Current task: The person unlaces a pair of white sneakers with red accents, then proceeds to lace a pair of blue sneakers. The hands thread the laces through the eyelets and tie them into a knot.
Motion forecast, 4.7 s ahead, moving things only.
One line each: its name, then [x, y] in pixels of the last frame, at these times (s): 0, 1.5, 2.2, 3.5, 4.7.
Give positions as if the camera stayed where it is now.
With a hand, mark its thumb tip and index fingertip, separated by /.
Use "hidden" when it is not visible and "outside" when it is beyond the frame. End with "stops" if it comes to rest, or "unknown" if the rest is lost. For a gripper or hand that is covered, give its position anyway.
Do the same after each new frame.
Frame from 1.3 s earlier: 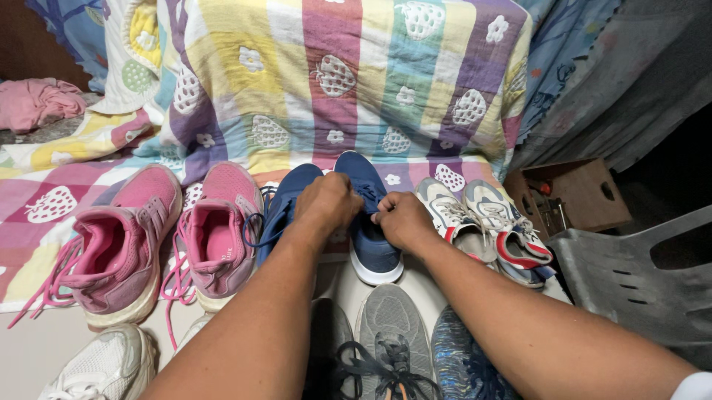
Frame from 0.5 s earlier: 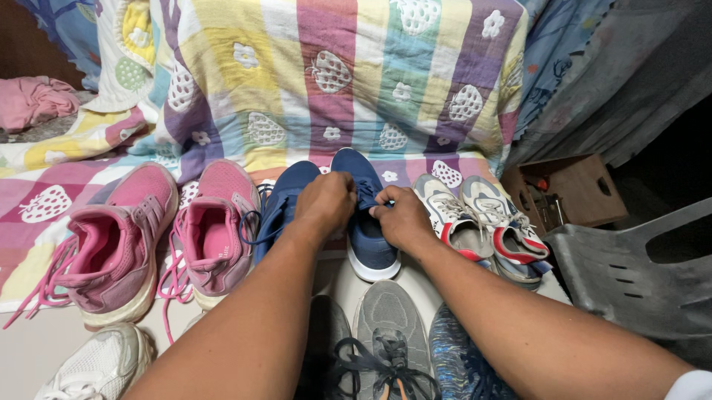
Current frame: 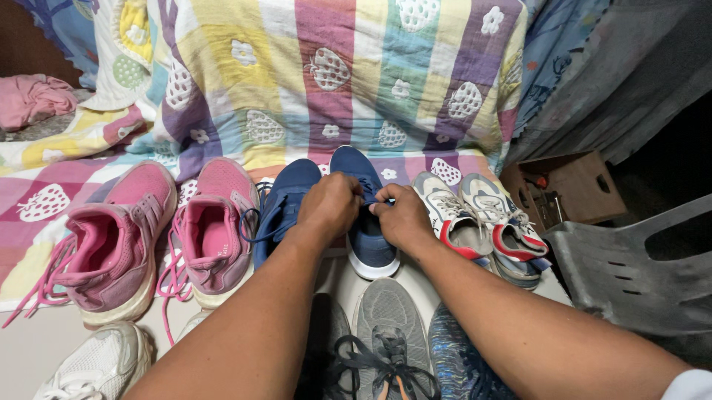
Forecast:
left hand: [361, 199]/[359, 190] [362, 195]/[354, 197] [356, 202]/[357, 203] stops
right hand: [372, 207]/[380, 201] [372, 210]/[376, 205] [367, 206]/[371, 213] [377, 199]/[374, 197] [381, 199]/[375, 200]

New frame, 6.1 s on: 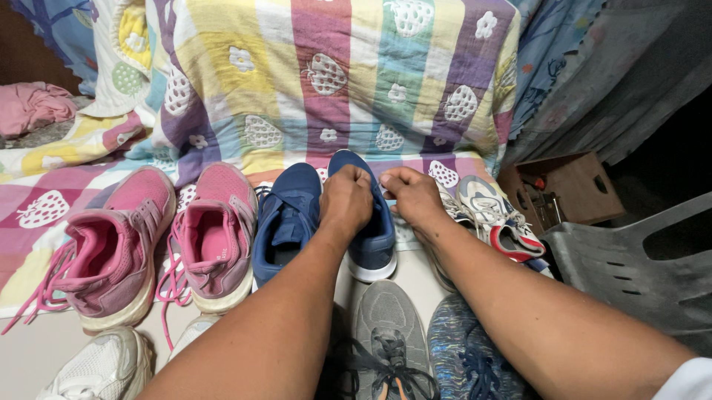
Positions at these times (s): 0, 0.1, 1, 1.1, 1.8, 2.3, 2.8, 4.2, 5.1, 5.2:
navy blue shoelace: [375, 190] [374, 187] [376, 195] [376, 196] [379, 197] [373, 192] [371, 193] [364, 197] [360, 191] [358, 193]
left hand: [365, 176]/[365, 181] [375, 179]/[371, 172] [368, 195]/[365, 198] [367, 198]/[365, 198] [368, 205]/[372, 195] [369, 211]/[347, 171] [362, 223]/[331, 178] [355, 214]/[349, 188] [361, 207]/[345, 198] [359, 207]/[345, 199]
right hand: [382, 177]/[378, 179] [380, 178]/[377, 179] [384, 200]/[382, 207] [384, 200]/[381, 207] [389, 200]/[381, 198] [406, 173]/[402, 173] [428, 164]/[418, 163] [376, 226]/[380, 206] [369, 204]/[375, 190] [371, 212]/[371, 189]

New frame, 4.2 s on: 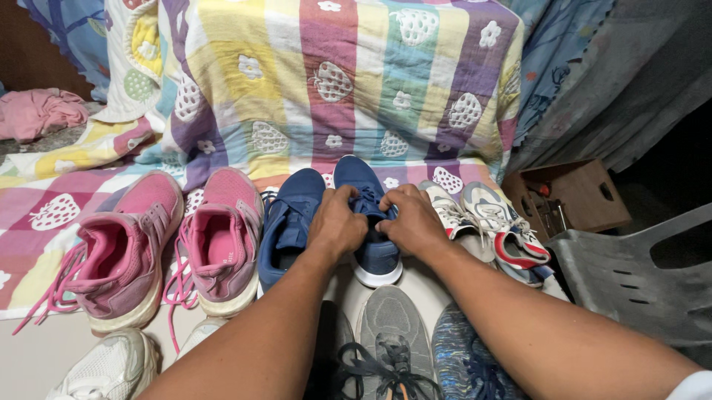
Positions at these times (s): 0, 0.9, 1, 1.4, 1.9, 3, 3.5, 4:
left hand: [360, 216]/[354, 191] [366, 210]/[350, 200] [364, 210]/[350, 201] [362, 207]/[352, 204] [364, 214]/[351, 204] [366, 208]/[366, 198] [356, 214]/[345, 201] [339, 205]/[331, 205]
right hand: [380, 229]/[385, 209] [374, 207]/[380, 193] [376, 214]/[377, 193] [372, 203]/[376, 186] [378, 206]/[373, 185] [380, 211]/[385, 194] [385, 208]/[383, 203] [401, 194]/[398, 197]

